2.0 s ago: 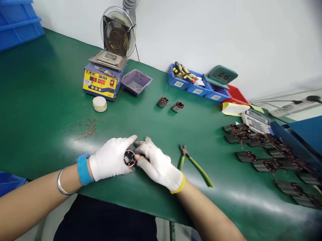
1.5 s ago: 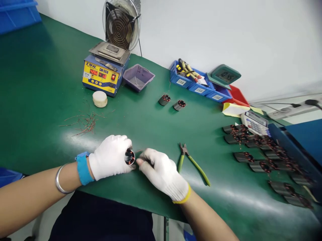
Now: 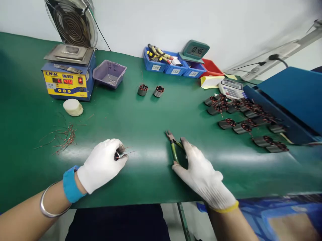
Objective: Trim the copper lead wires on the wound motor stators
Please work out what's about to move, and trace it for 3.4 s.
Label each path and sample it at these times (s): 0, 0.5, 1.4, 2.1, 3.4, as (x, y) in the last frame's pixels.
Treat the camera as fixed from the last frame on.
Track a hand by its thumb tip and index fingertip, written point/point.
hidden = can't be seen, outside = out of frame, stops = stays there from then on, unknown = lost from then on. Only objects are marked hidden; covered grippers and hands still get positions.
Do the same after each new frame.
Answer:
copper-wound motor stator: (119, 153) (121, 152) (121, 151) (109, 157) (109, 157)
green-handled cutting pliers: (176, 147) (180, 152) (144, 165) (166, 161) (164, 155)
left hand: (124, 155)/(121, 154) (124, 154)/(122, 152) (123, 153)/(123, 153) (102, 139)/(93, 124) (118, 154)/(114, 154)
right hand: (176, 160)/(180, 140) (175, 164)/(173, 142) (149, 182)/(136, 167) (164, 169)/(154, 150) (175, 170)/(170, 147)

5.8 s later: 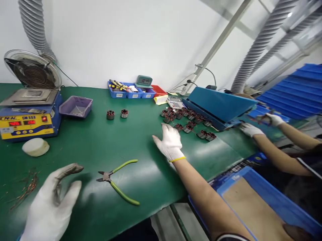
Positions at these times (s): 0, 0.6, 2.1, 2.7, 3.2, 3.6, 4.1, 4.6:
copper-wound motor stator: (110, 115) (110, 115) (108, 189) stops
right hand: (154, 135)/(160, 124) (102, 130)/(107, 115) (109, 177)/(100, 163) (125, 180)/(118, 169) (110, 173)/(108, 178) (119, 175)/(119, 176) (109, 193)/(106, 196) (115, 198)/(111, 203)

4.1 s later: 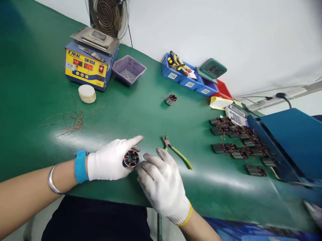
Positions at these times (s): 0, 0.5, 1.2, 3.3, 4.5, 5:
copper-wound motor stator: (131, 159) (131, 159) (130, 161) (137, 177) (129, 158) (129, 155)
left hand: (131, 165)/(141, 138) (133, 165)/(140, 137) (133, 166)/(140, 139) (134, 164)/(129, 161) (132, 165)/(129, 160) (132, 163)/(132, 130)
right hand: (142, 170)/(136, 170) (143, 177)/(136, 177) (148, 191)/(144, 184) (151, 174)/(153, 179) (159, 159)/(161, 144) (139, 158)/(136, 150)

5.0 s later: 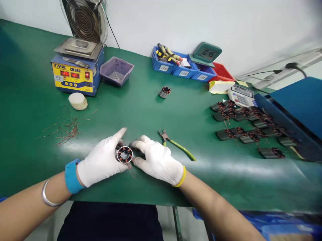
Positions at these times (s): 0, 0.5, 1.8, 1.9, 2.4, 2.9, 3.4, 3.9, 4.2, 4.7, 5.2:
copper-wound motor stator: (125, 155) (125, 159) (125, 159) (125, 160) (128, 160) (131, 164) (128, 173) (126, 165) (127, 158) (126, 163) (125, 161)
left hand: (128, 162)/(125, 130) (132, 172)/(134, 148) (129, 166)/(133, 131) (128, 167)/(134, 132) (127, 155)/(132, 153) (121, 165)/(120, 165) (120, 168)/(117, 168) (124, 145)/(125, 150) (128, 164)/(133, 149) (123, 165)/(122, 162) (123, 168)/(124, 140)
right hand: (135, 156)/(132, 148) (140, 168)/(134, 160) (138, 163)/(136, 155) (137, 163)/(136, 161) (143, 163)/(139, 166) (144, 166)/(147, 170) (142, 167)/(143, 172) (143, 161)/(141, 166) (142, 162)/(138, 162) (143, 170)/(140, 163) (143, 161)/(140, 143)

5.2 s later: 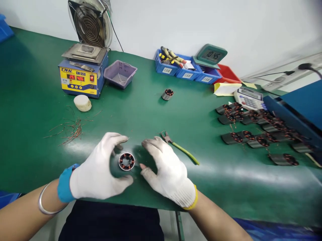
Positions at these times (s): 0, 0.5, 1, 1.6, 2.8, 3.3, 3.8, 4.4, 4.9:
copper-wound motor stator: (127, 162) (129, 157) (125, 164) (122, 160) (120, 160) (120, 162) (120, 164) (123, 163) (127, 165)
left hand: (125, 169)/(126, 141) (122, 151)/(122, 153) (120, 147)/(111, 149) (123, 163)/(130, 142) (125, 168)/(130, 161) unknown
right hand: (144, 163)/(141, 145) (138, 148)/(139, 139) (132, 163)/(129, 154) (138, 160)/(139, 162) (139, 175)/(131, 175) unknown

